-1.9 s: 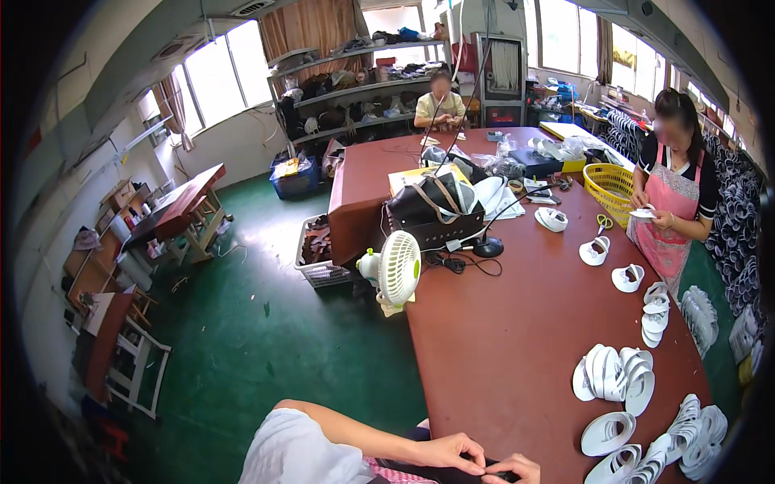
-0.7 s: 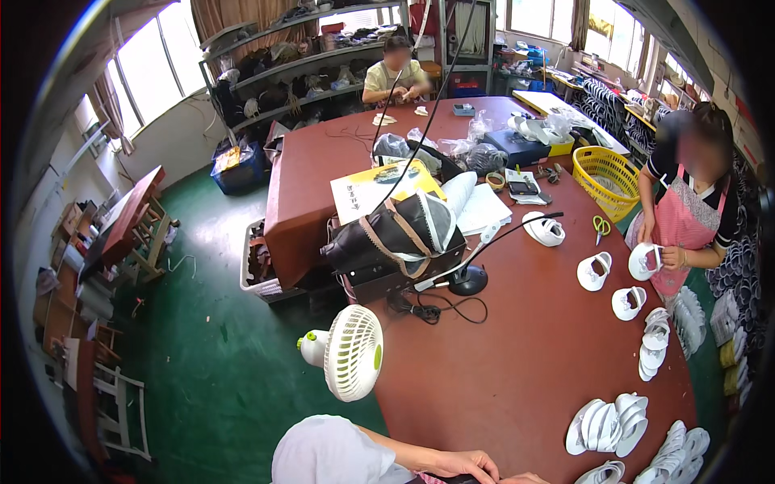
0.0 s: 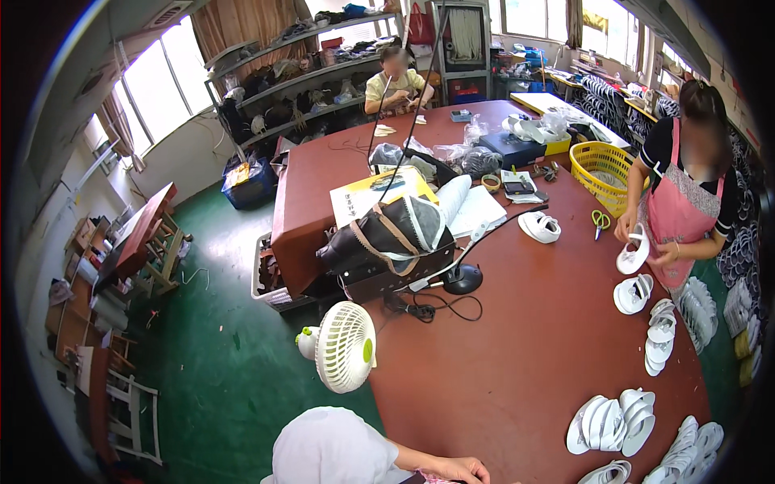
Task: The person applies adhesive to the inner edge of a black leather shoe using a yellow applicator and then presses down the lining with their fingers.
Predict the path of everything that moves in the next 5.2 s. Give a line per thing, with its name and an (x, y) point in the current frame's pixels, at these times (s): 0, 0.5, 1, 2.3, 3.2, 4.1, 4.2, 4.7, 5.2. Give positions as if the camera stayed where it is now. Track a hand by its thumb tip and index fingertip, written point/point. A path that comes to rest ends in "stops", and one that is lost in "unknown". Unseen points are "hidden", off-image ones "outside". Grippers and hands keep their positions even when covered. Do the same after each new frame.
left hand: outside outside (478, 477)/(477, 478) (498, 416)/(500, 411) (498, 417)/(501, 411) (496, 419)/(500, 414) stops
right hand: outside outside (483, 481)/(489, 475) (513, 417)/(512, 416) (514, 415)/(512, 416) (510, 419)/(510, 419) (509, 419)/(510, 419) (512, 417)/(513, 419) (506, 426)/(510, 424)

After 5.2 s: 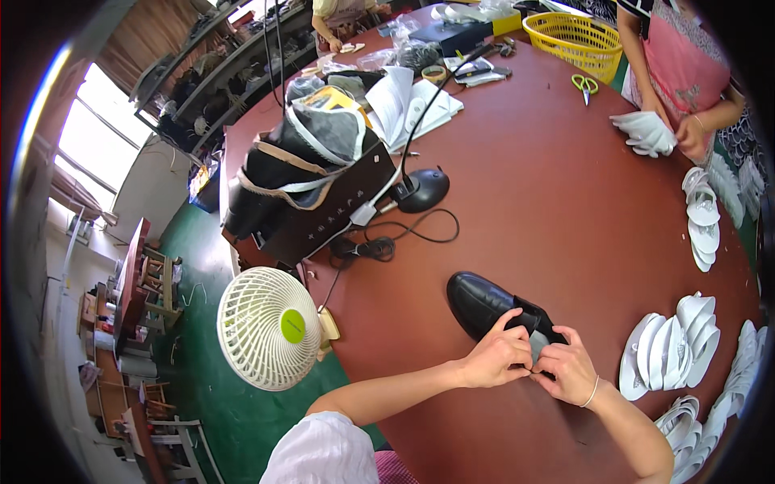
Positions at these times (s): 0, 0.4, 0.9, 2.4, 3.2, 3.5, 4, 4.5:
black leather slip-on shoe: (499, 315) (497, 309) (501, 305) (525, 207) (520, 178) (577, 45) stops
left hand: (523, 374)/(523, 369) (518, 364)/(520, 357) (511, 352)/(513, 350) (462, 433)/(477, 401) (521, 227)/(481, 196) (554, 264)/(536, 232) (351, 476)/(350, 469) (386, 482)/(388, 474)
right hand: (534, 378)/(538, 376) (530, 370)/(536, 367) (538, 366)/(542, 365) outside/(569, 475) outside outside unknown

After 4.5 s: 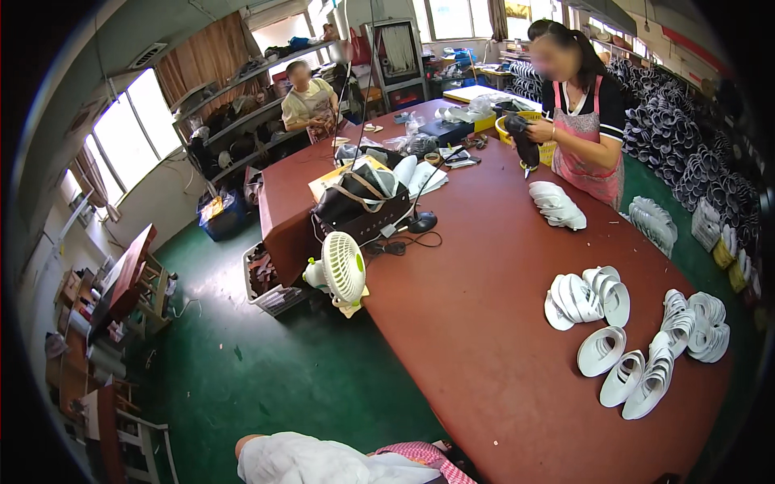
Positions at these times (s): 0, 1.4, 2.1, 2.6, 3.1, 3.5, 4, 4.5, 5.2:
glue container with yellow applicator: hidden outside outside (565, 461) outside (570, 480) (570, 479) (577, 461) outside
left hand: (385, 441)/(385, 440) outside outside (549, 474)/(561, 436) outside/(569, 461) (545, 482)/(562, 453) (495, 477)/(498, 469) (501, 454)/(505, 451) (482, 395)/(492, 396)

